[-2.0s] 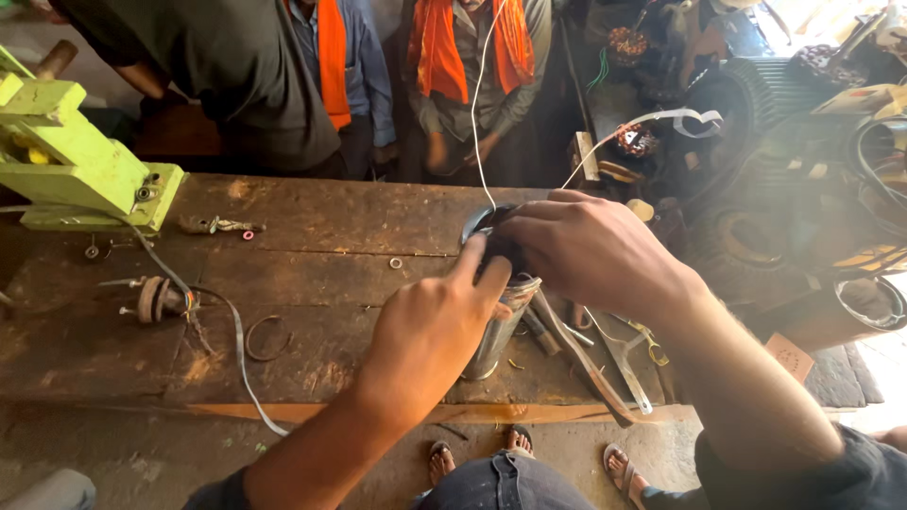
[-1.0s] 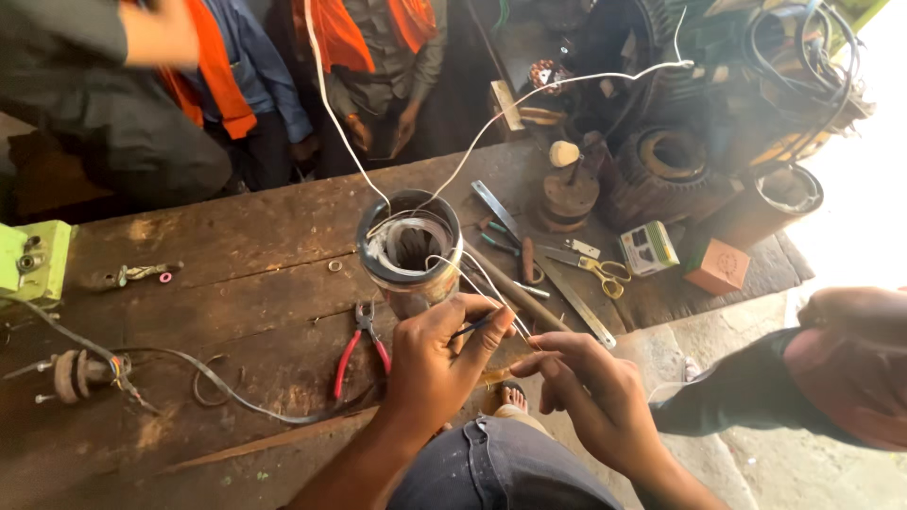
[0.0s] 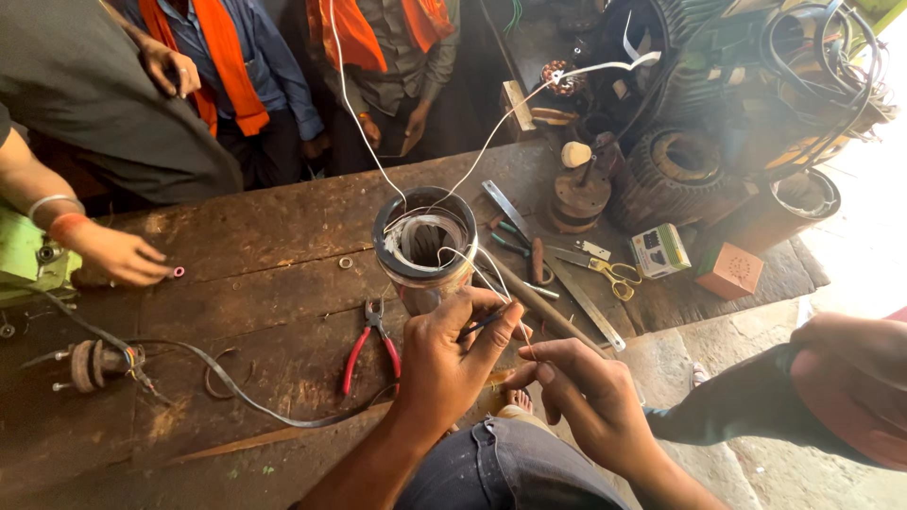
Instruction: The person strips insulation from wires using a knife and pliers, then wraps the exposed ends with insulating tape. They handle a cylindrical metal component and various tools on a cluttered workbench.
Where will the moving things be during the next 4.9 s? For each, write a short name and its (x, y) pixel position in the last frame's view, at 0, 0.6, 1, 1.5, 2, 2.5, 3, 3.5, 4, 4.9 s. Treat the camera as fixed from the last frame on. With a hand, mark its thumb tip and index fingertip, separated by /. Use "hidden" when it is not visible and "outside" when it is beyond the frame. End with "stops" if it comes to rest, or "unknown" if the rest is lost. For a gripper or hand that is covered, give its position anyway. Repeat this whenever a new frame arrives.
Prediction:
black three-core cable: (227, 380) (230, 380) (230, 389) (224, 399) (259, 383) (291, 381) (291, 384) (291, 391) (275, 401) (258, 417)
pair of white lead wires: (516, 315) (519, 317) (523, 323) (514, 322) (523, 306) (536, 293) (544, 312) (549, 315) (547, 312) (540, 311)
left hand: (517, 314)/(506, 312) (520, 314)/(510, 313) (502, 339)/(497, 327) (514, 332)/(509, 325) (534, 323)/(526, 325) (549, 306)/(541, 310) (547, 326)/(529, 323) (550, 331)/(534, 328) (552, 327)/(541, 322) (546, 325)/(533, 315)
right hand: (546, 373)/(525, 351) (544, 367)/(526, 353) (547, 362)/(529, 348) (539, 365)/(522, 353) (553, 357)/(532, 350) (560, 332)/(542, 328) (557, 331)/(544, 332) (562, 332)/(549, 331) (560, 330)/(548, 329) (567, 316)/(553, 303)

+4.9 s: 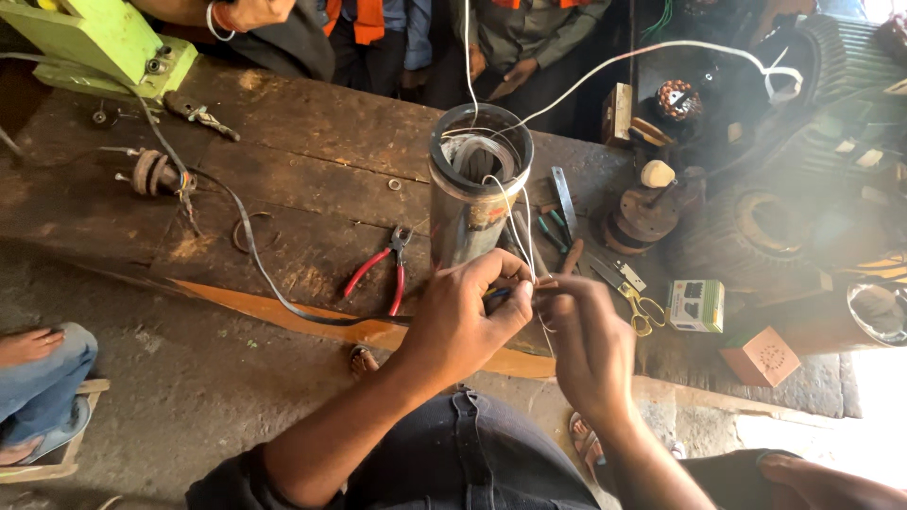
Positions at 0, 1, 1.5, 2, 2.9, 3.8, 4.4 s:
black three-core cable: (252, 251) (236, 266) (238, 262) (240, 264) (248, 258) stops
left hand: (532, 290)/(525, 278) (524, 288)/(516, 272) (513, 291)/(509, 274) (518, 291)/(513, 268) (515, 287)/(511, 268) (514, 282)/(513, 264) (515, 290)/(515, 269)
right hand: (558, 298)/(551, 282) (540, 278)/(548, 271) (549, 264)/(533, 279) (537, 308)/(532, 285) (536, 272)/(532, 283) (550, 293)/(551, 273) (530, 303)/(532, 278)

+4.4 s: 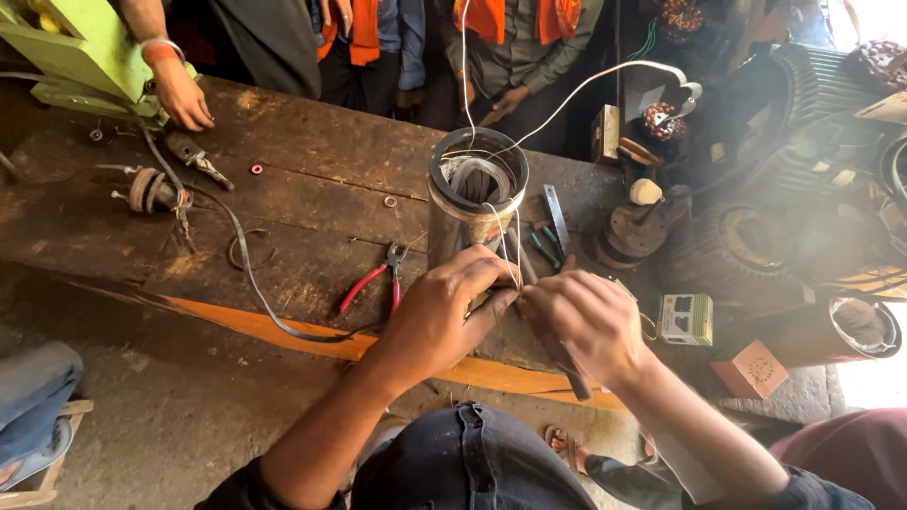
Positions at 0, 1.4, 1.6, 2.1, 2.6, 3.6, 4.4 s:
black three-core cable: (247, 265) (255, 260) (261, 256) (257, 258) (263, 255) (258, 257) (252, 266)
right hand: (527, 310)/(530, 285) (522, 294)/(524, 282) (540, 295)/(543, 290) (530, 315)/(531, 300) (539, 310)/(543, 298) (533, 299)/(524, 319) (528, 312)/(541, 290)

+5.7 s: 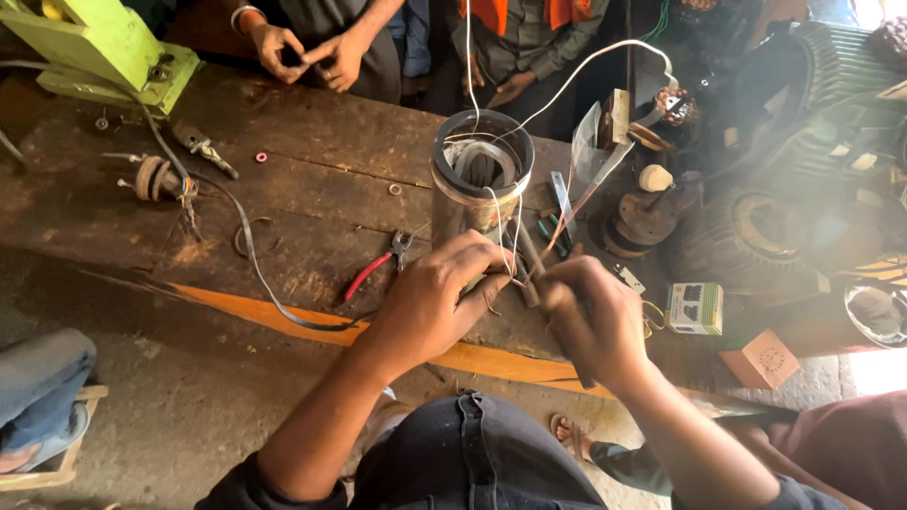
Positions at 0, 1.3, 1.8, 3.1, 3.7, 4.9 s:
pair of white lead wires: (514, 278) (512, 273) (511, 275) (511, 275) (509, 270) (495, 269)
left hand: (504, 283)/(506, 262) (500, 284)/(502, 264) (501, 280)/(502, 264) (503, 278)/(503, 259) (499, 272)/(500, 255) (461, 294)/(446, 260)
right hand: (538, 285)/(549, 268) (533, 286)/(537, 289) (519, 303)/(520, 289) (523, 292)/(524, 283) (522, 290)/(525, 274) (518, 322)/(525, 303)

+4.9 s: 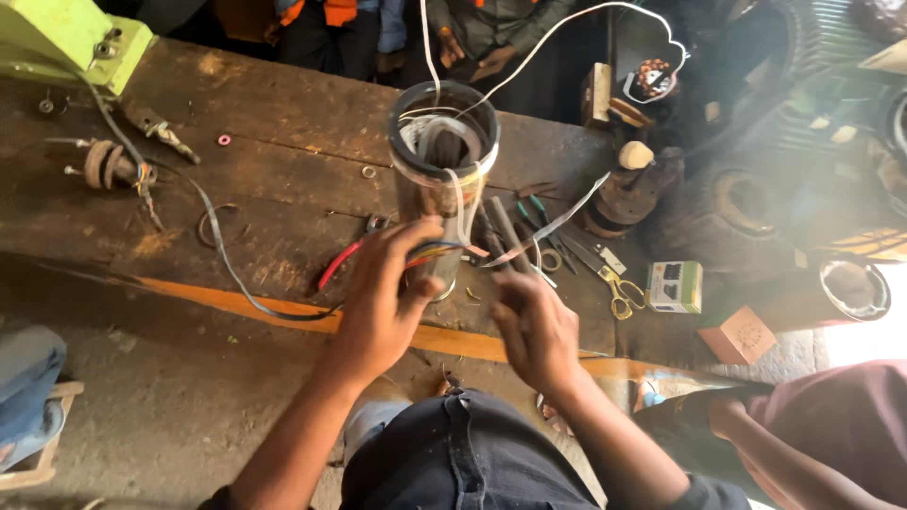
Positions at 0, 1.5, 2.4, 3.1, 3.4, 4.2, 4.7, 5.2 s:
red-handled pliers: (357, 249) (270, 284) (384, 348) (622, 325) (629, 318) (552, 280) (554, 281) (563, 294)
green-handled needle-nose pliers: (539, 224) hidden (383, 309) (449, 356) (448, 364) (444, 337) (435, 334) (424, 336)
black three-core cable: (224, 255) (239, 271) stops
pair of white lead wires: (475, 252) (489, 250) (489, 250) (489, 250) (489, 250) (490, 241) (482, 247) (478, 256)
left hand: (437, 280)/(420, 245) (277, 275)/(301, 289) (386, 362)/(397, 349) (463, 360)/(469, 345) (457, 387)/(446, 358) (450, 353)/(438, 351) (446, 344)/(432, 334) (440, 344)/(421, 345)
right hand: (500, 306)/(506, 286) (526, 319)/(538, 299) (395, 386)/(401, 337) (621, 359)/(606, 315) (617, 354)/(607, 333) (565, 310)/(560, 277) (564, 303)/(571, 283) (578, 317)/(588, 301)

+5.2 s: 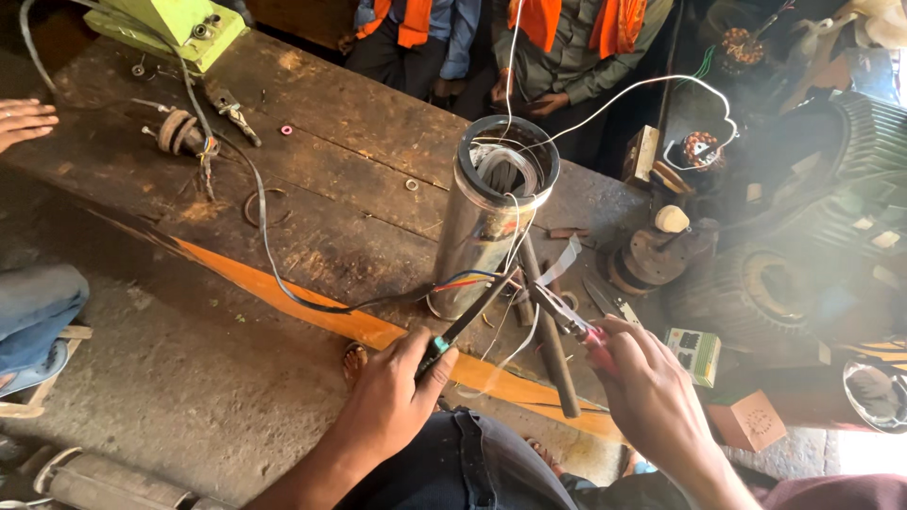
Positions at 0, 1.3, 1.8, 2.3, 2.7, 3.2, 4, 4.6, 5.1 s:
red-handled pliers: (582, 331) (562, 350) (583, 356) (573, 346) (568, 333) (570, 341) (557, 369) (568, 347) (559, 366)
left hand: (454, 354)/(434, 351) (444, 346)/(423, 339) (441, 349)/(421, 341) (443, 352)/(418, 344) (444, 354)/(423, 349) (435, 356)/(412, 351) (443, 330)/(419, 327) (439, 342)/(417, 337) (441, 343)/(418, 335)
right hand: (593, 358)/(605, 344) (571, 406)/(571, 334) (589, 393)/(578, 384) (580, 385)/(589, 364) (574, 360)/(592, 355) (565, 364)/(583, 346) (565, 397)/(539, 380) (570, 379)/(580, 336) (558, 405)/(579, 344)

